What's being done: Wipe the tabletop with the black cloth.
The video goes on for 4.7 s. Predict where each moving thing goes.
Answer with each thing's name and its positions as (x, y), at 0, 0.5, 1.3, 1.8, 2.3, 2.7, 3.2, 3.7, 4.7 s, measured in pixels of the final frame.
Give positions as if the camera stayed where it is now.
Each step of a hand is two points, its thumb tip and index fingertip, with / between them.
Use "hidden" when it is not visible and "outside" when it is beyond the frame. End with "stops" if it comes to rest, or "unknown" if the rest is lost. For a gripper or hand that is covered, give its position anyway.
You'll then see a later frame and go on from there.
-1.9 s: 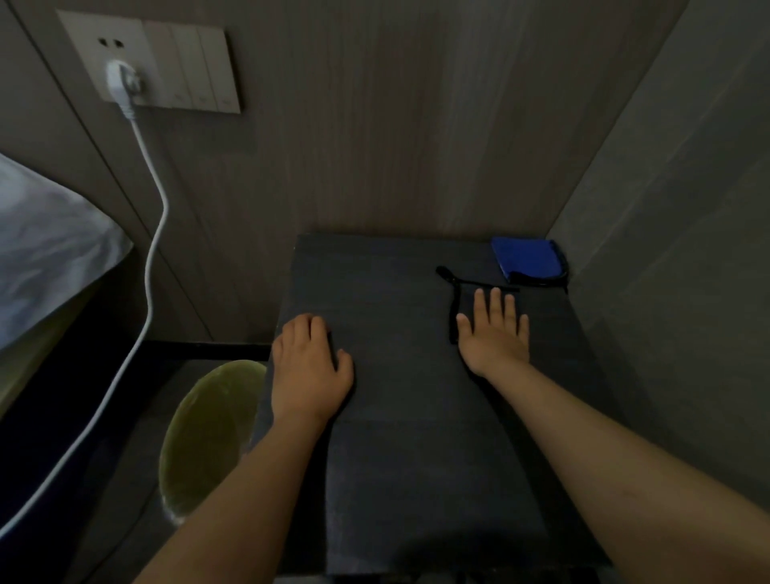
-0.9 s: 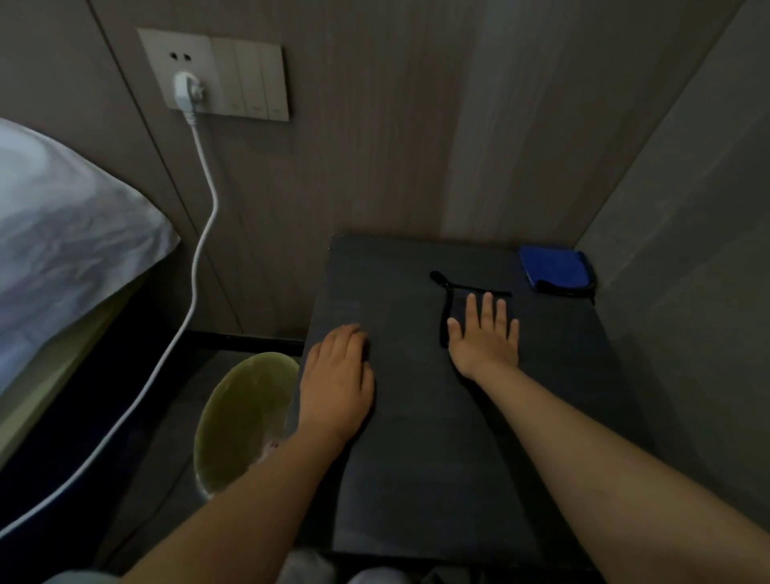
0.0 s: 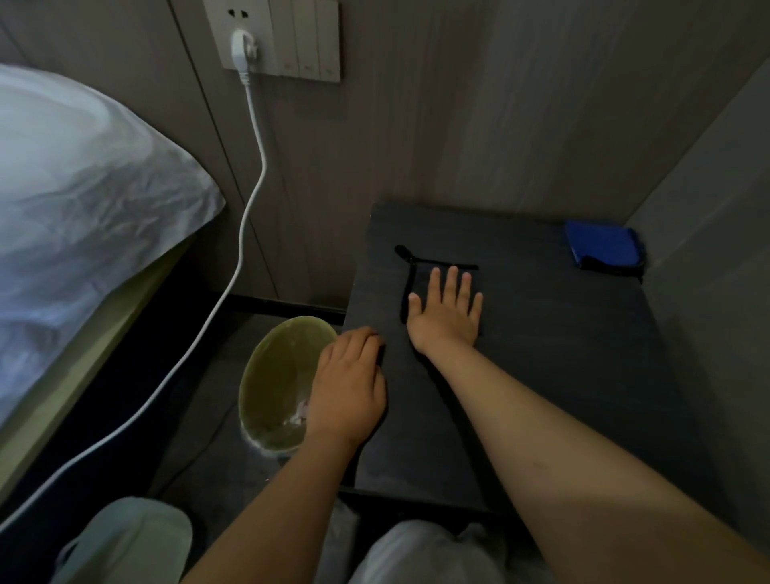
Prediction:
black cloth: (440, 295) (394, 281) (385, 312) (402, 325) (490, 338) (542, 344) (622, 364) (635, 371) (651, 402)
left hand: (375, 369)/(380, 346) (375, 370)/(383, 340) (375, 369)/(373, 328) (382, 368)/(380, 323) (385, 373)/(386, 346) (385, 372)/(386, 345) (386, 372)/(387, 344) (389, 371)/(385, 344) (397, 304)/(392, 284)
right hand: (416, 292)/(439, 267) (370, 281)/(391, 253) (368, 330)/(368, 285) (384, 335)/(392, 296) (471, 341)/(483, 304) (520, 345)/(535, 312) (596, 361)/(614, 330) (610, 367)/(631, 339) (623, 399)/(646, 366)

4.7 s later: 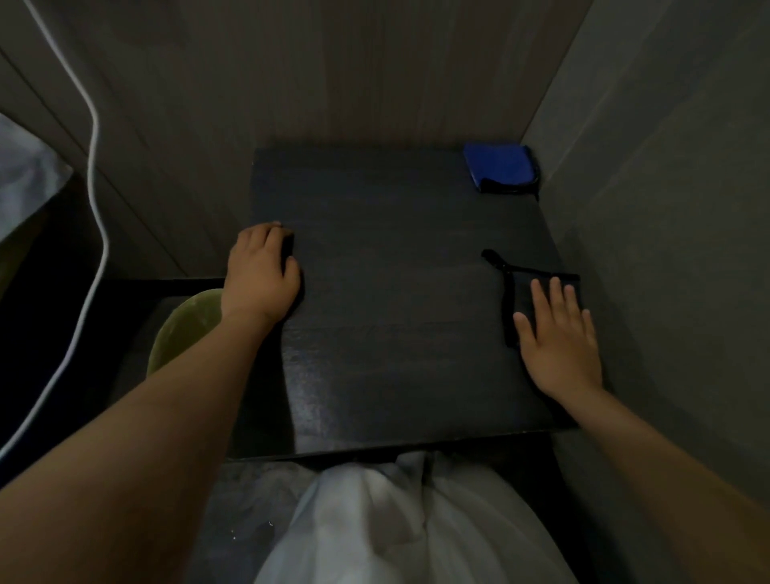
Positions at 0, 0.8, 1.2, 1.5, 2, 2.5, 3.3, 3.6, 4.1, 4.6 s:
black cloth: (545, 311) (390, 343) (331, 355) (306, 362) (283, 387) (290, 398) (367, 385) (422, 379) (533, 365) (561, 361)
right hand: (521, 312)/(540, 278) (362, 350)/(381, 316) (298, 364)/(317, 316) (267, 380)/(293, 328) (245, 422)/(250, 363) (257, 432)/(245, 381) (340, 403)/(337, 359) (399, 390)/(399, 349) (509, 375)/(516, 329) (533, 364)/(553, 327)

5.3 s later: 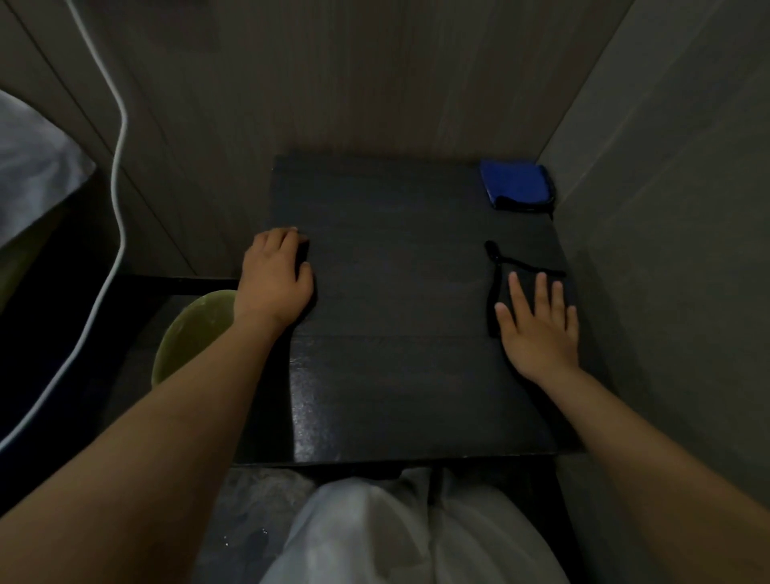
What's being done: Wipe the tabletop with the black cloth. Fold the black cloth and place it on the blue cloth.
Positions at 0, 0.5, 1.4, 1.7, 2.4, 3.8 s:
black cloth: (529, 303) (516, 261) (511, 253) (515, 253) (518, 251) (519, 174)
left hand: (305, 266)/(300, 243) (305, 264)/(301, 241) (391, 246)/(380, 226) (489, 239)/(482, 247) (496, 237)/(481, 238) (492, 177)/(499, 165)
right hand: (500, 304)/(516, 273) (488, 263)/(500, 236) (538, 242)/(539, 246) (546, 250)/(551, 254) (537, 250)/(551, 250) (559, 154)/(549, 158)

